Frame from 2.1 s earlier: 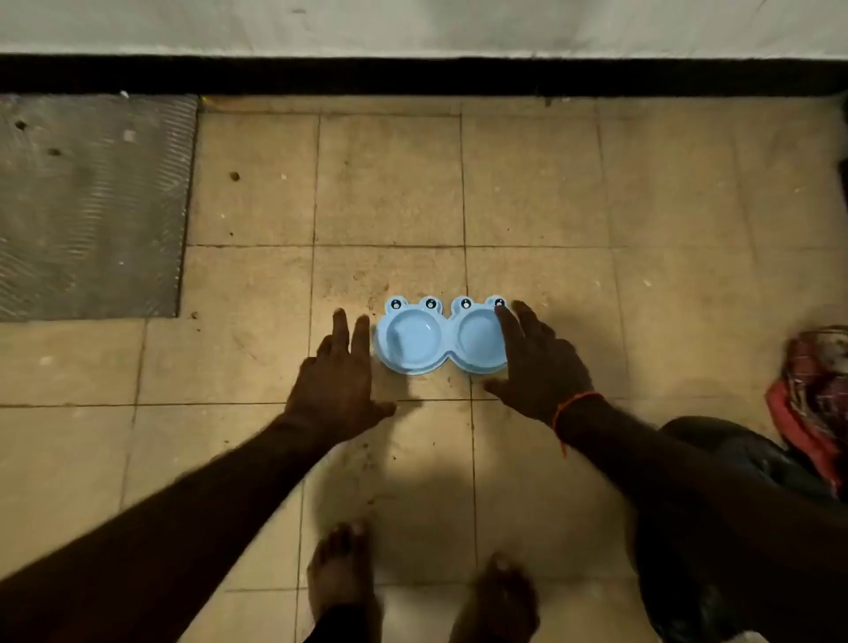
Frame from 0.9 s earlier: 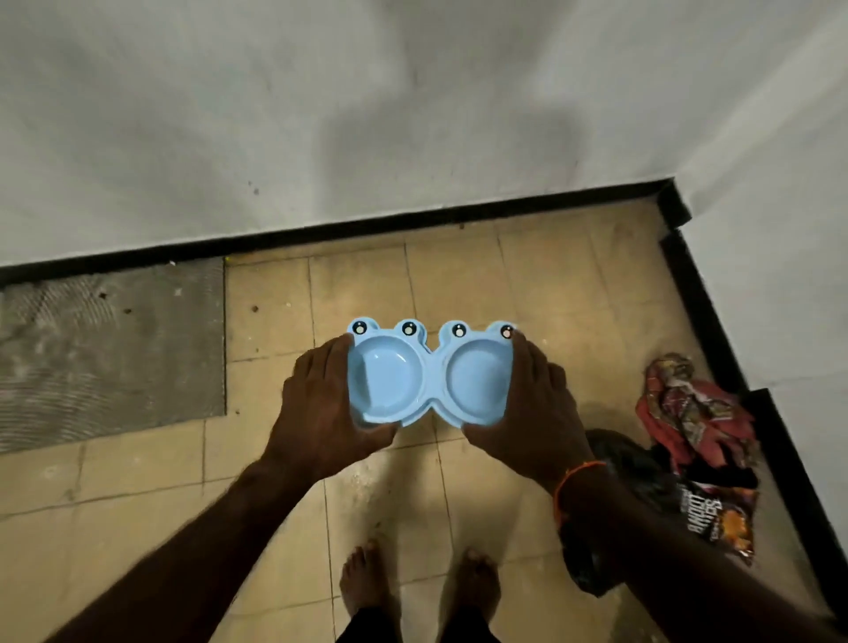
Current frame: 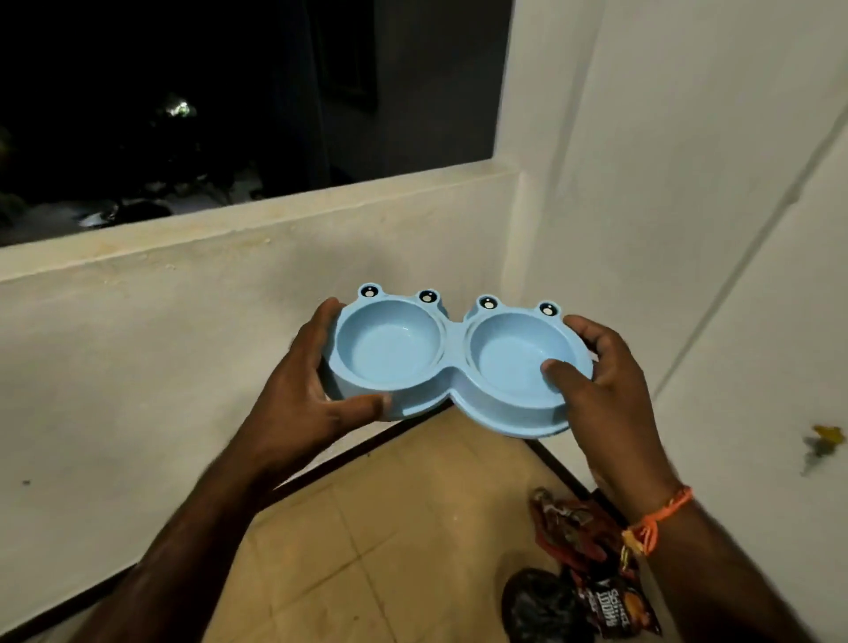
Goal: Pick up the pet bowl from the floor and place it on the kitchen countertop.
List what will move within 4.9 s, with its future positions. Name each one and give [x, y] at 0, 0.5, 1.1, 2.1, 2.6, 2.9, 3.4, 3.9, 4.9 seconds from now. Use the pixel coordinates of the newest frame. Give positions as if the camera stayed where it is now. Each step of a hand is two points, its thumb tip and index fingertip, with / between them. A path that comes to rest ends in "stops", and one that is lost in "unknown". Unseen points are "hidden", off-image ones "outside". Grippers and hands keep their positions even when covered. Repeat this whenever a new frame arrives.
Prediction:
blue frog-shaped double pet bowl: [456, 361] [730, 405] hidden hidden hidden hidden hidden hidden hidden
left hand: [393, 400]/[359, 308] [576, 303]/[588, 303] outside unknown
right hand: [547, 362]/[562, 318] outside unknown

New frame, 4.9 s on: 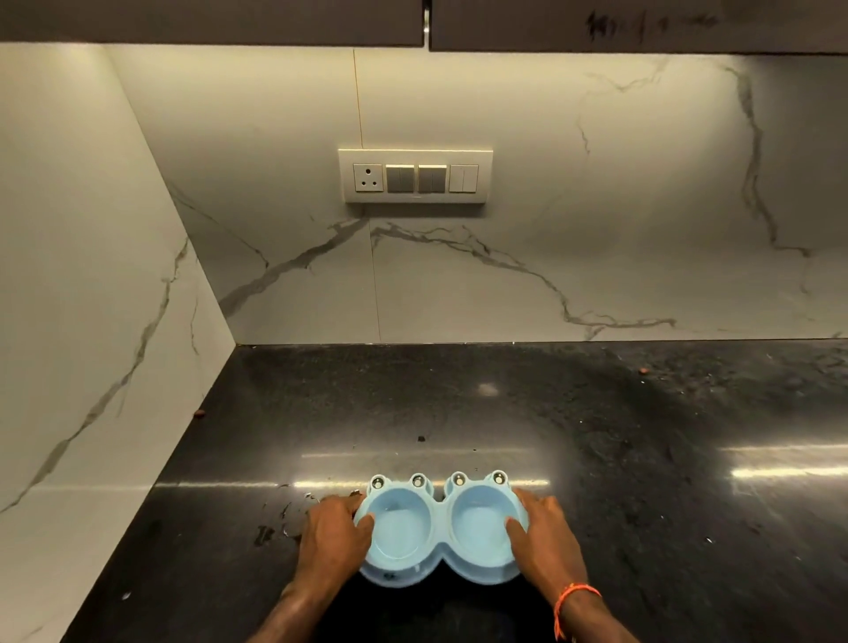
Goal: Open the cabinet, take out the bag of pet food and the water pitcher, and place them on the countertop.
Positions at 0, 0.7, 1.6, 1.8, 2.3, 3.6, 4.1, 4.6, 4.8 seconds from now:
blue frog-shaped double pet bowl: [440, 528] [439, 529] [444, 545] [444, 545] hidden hidden hidden hidden hidden
brown cabinet door with instruction sheet: [636, 24] [636, 24] [636, 24] [636, 24] outside hidden hidden hidden hidden
left hand: [368, 512]/[370, 511] [373, 509]/[369, 507] [488, 253]/[402, 109] [532, 128]/outside outside unknown
right hand: [511, 518]/[511, 488] [508, 520]/[507, 495] [535, 228]/[629, 120] [548, 111]/outside outside unknown

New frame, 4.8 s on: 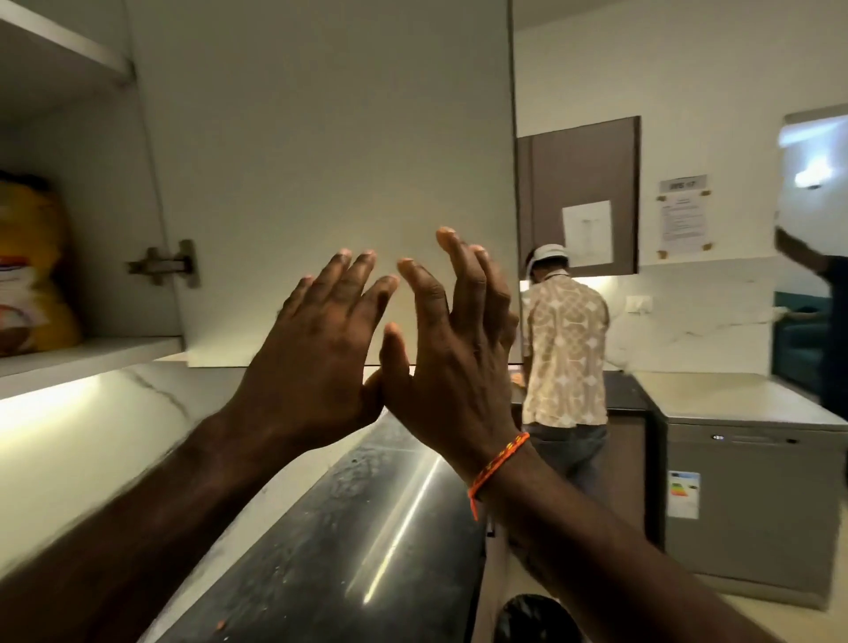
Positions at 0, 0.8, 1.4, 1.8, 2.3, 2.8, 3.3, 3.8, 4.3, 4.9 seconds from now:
right hand: [398, 338]/[410, 264] outside unknown

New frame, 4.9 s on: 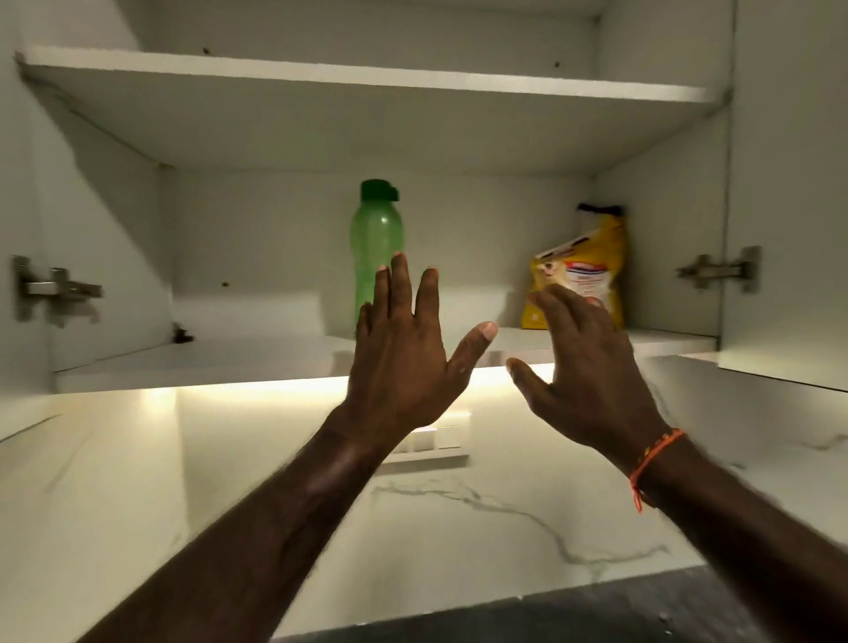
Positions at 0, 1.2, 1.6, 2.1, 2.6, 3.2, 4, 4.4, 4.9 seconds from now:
yellow pet food bag: [580, 274] [570, 280] [591, 279] [659, 286] [693, 447] outside outside outside outside
left hand: [487, 322]/[430, 261] [569, 321]/[560, 303] [590, 333]/[587, 308] [648, 371]/[618, 307] [666, 583]/[644, 485] outside outside/[643, 596] [646, 487]/[611, 359] [455, 303]/[416, 204]
right hand: [507, 363]/[534, 296] [589, 316]/[593, 295] [624, 314]/[602, 299] [680, 357]/[670, 304] [750, 578]/[742, 488] outside outside [662, 452]/[684, 379] [451, 284]/[474, 232]

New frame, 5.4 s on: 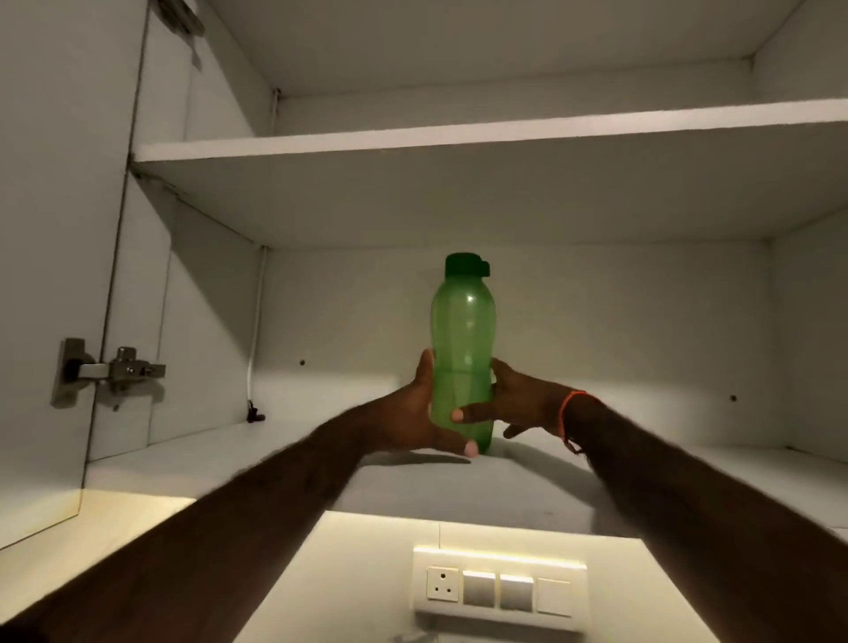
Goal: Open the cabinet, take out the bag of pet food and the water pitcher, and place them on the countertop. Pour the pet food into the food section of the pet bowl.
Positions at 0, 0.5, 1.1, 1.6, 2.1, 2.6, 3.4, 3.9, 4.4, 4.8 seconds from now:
green water bottle: [462, 355] [447, 347] [332, 420] outside outside outside outside stops
left hand: [468, 454]/[428, 343] [469, 420]/[426, 357] [350, 596]/[319, 442] outside outside outside outside outside unknown
right hand: [450, 416]/[477, 365] [422, 387]/[422, 368] [256, 538]/[309, 428] outside outside outside outside outside unknown

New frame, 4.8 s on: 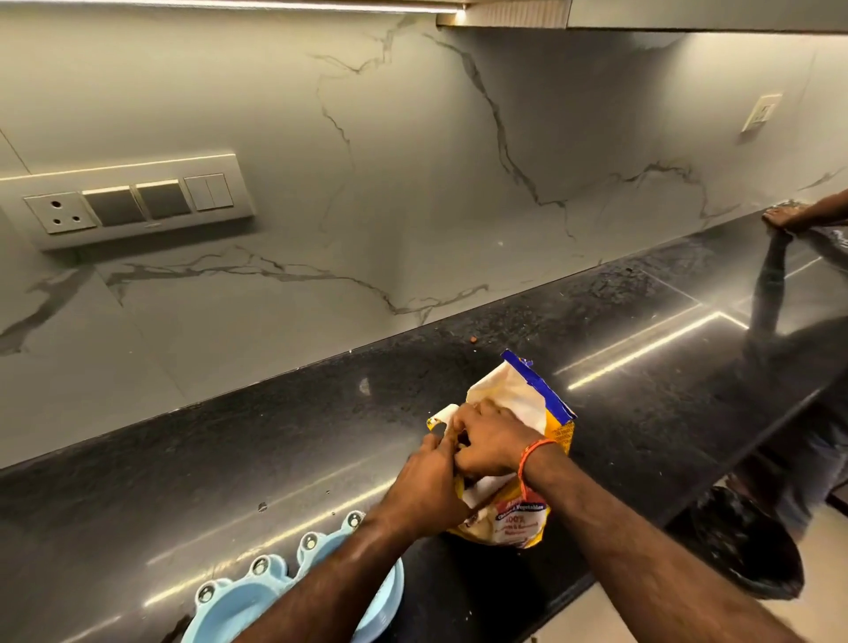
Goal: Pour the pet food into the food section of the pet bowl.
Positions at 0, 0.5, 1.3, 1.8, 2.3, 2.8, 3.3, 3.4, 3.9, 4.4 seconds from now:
handful of brown kibble: hidden hidden [490, 426] [361, 516] [326, 580] [358, 588] stops
handful of brown kibble: hidden hidden hidden hidden hidden hidden hidden hidden [483, 453] [491, 437]
left hand: [493, 492]/[467, 434] [480, 510]/[453, 437] [471, 496]/[451, 426] [316, 531]/[323, 505] [281, 561]/[300, 553] [333, 499]/[339, 492] [455, 458]/[451, 462] [460, 458]/[458, 462] [457, 457]/[452, 458] [446, 456]/[446, 462]
right hand: [457, 469]/[454, 432] [454, 493]/[455, 436] [465, 440]/[466, 433] [347, 540]/[338, 525] [318, 584]/[314, 566] [394, 423]/[391, 430] [455, 504]/[459, 440] [454, 505]/[459, 438] [468, 469]/[469, 448] [468, 445]/[472, 440]

